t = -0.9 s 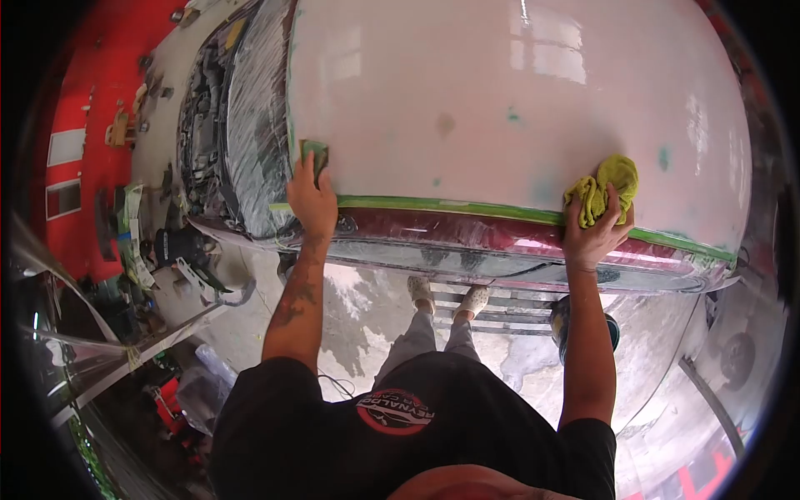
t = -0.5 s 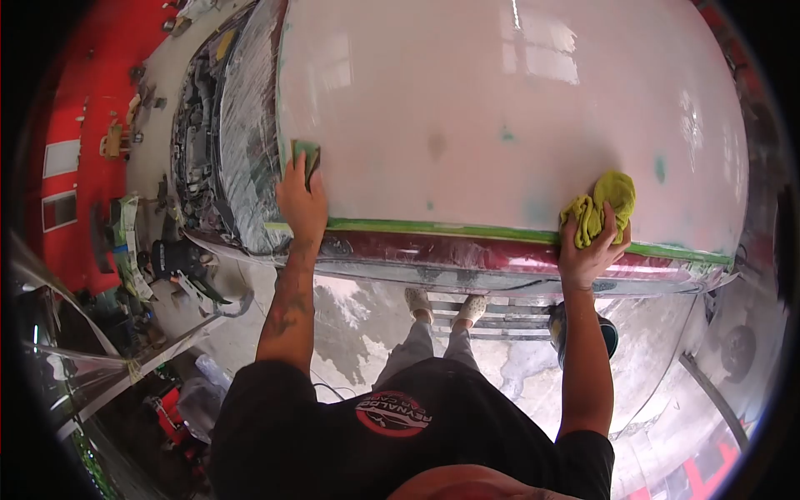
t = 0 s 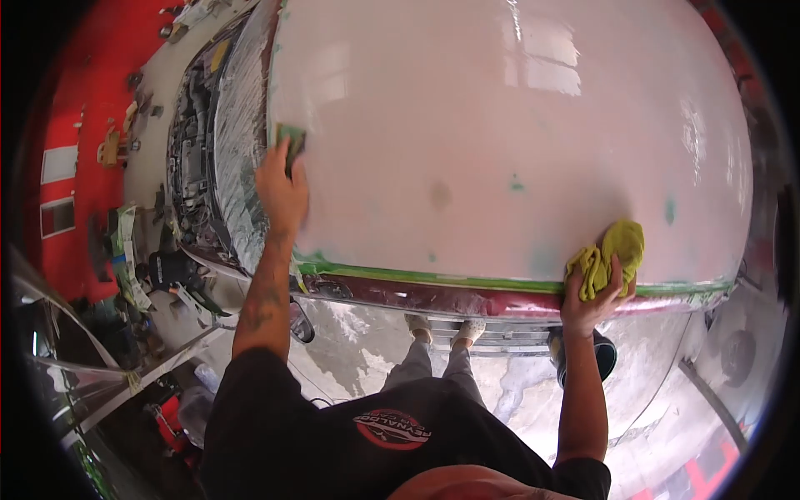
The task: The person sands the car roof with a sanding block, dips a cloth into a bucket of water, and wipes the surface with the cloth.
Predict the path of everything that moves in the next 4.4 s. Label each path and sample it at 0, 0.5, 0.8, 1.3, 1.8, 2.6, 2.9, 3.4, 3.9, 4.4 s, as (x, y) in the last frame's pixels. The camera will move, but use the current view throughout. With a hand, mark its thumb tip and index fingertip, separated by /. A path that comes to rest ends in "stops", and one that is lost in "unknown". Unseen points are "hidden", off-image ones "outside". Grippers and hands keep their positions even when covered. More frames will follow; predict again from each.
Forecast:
green sanding block: (290, 144) (299, 108) (302, 2) (337, 198) (382, 168) (424, 245) (435, 73) (543, 84) (599, 119) (627, 113)
yellow cloth: (609, 257) (609, 259) (611, 261) (608, 259) (608, 258) (490, 96) (626, 145) (675, 169) (696, 191) (692, 190)
left hand: (294, 144)/(285, 123) (299, 122)/(293, 99) (300, 13)/outside (320, 194)/(331, 171) (363, 184)/(380, 165) (408, 259)/(430, 239) (427, 103)/(438, 78) (515, 121)/(538, 100) (567, 151)/(592, 136) (602, 135)/(622, 120)
right hand: (580, 268)/(615, 255) (584, 272)/(618, 259) (583, 278)/(616, 263) (584, 274)/(617, 260) (583, 271)/(618, 256) (489, 110)/(493, 81) (620, 130)/(637, 117) (696, 152)/(693, 150) (722, 178)/(717, 172) (720, 174)/(715, 171)

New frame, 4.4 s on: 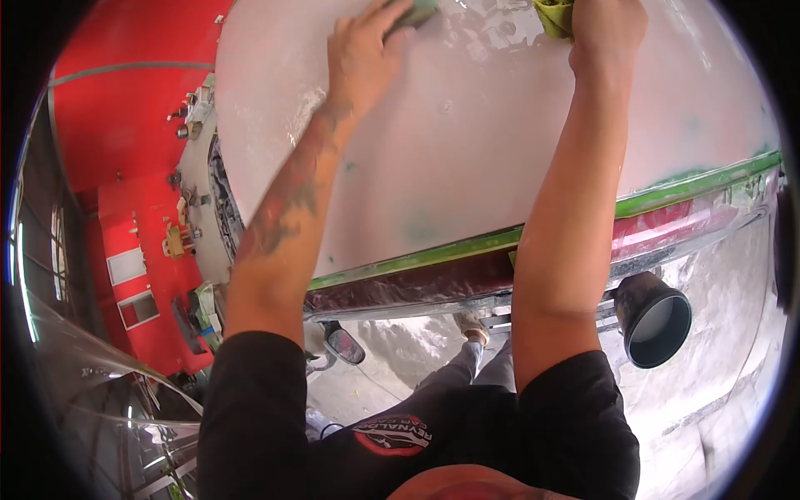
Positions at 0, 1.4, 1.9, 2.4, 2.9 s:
green sanding block: (412, 14) (271, 117) (321, 35) outside outside
yellow cloth: (561, 12) (545, 1) outside outside outside
left hand: (405, 59)/(414, 25) (282, 148)/(278, 127) (317, 76)/(323, 48) outside outside

